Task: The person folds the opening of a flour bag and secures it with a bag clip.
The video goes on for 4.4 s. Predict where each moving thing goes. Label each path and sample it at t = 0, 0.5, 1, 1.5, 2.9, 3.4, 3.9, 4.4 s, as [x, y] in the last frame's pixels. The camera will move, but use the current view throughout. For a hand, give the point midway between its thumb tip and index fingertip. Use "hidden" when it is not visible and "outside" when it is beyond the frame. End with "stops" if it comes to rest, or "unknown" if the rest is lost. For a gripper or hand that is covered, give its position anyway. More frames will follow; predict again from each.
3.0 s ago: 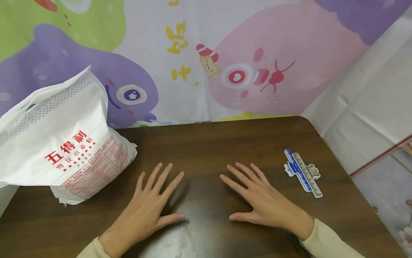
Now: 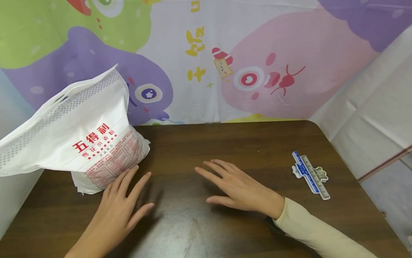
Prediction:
left hand: [152, 185] [146, 186] [141, 187] [134, 187] [110, 183] [92, 178] [89, 168] [101, 161]
right hand: [200, 182] [189, 179] [174, 176] [152, 175] [131, 143] [127, 139] [128, 137] [128, 135]

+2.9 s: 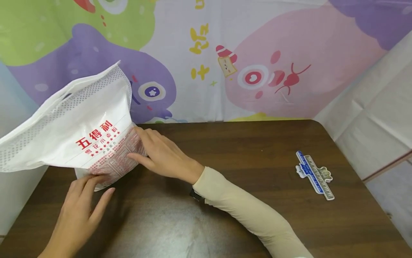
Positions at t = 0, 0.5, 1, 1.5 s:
left hand: [112, 181] [95, 176] [92, 165] [104, 159]
right hand: [134, 141] [130, 137] [131, 135] [131, 133]

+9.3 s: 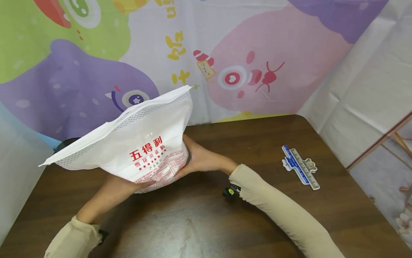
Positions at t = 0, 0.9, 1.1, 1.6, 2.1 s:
white flour bag with red print: [145, 147] [156, 149] [157, 149] [162, 150] [166, 151]
left hand: [154, 166] [163, 167] [164, 167] [168, 168] [170, 171]
right hand: [172, 155] [179, 157] [180, 157] [185, 158] [188, 160]

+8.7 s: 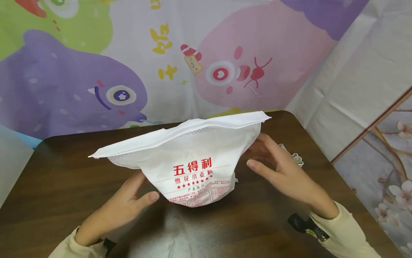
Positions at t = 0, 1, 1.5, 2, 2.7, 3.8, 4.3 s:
left hand: [164, 173] [148, 158] stops

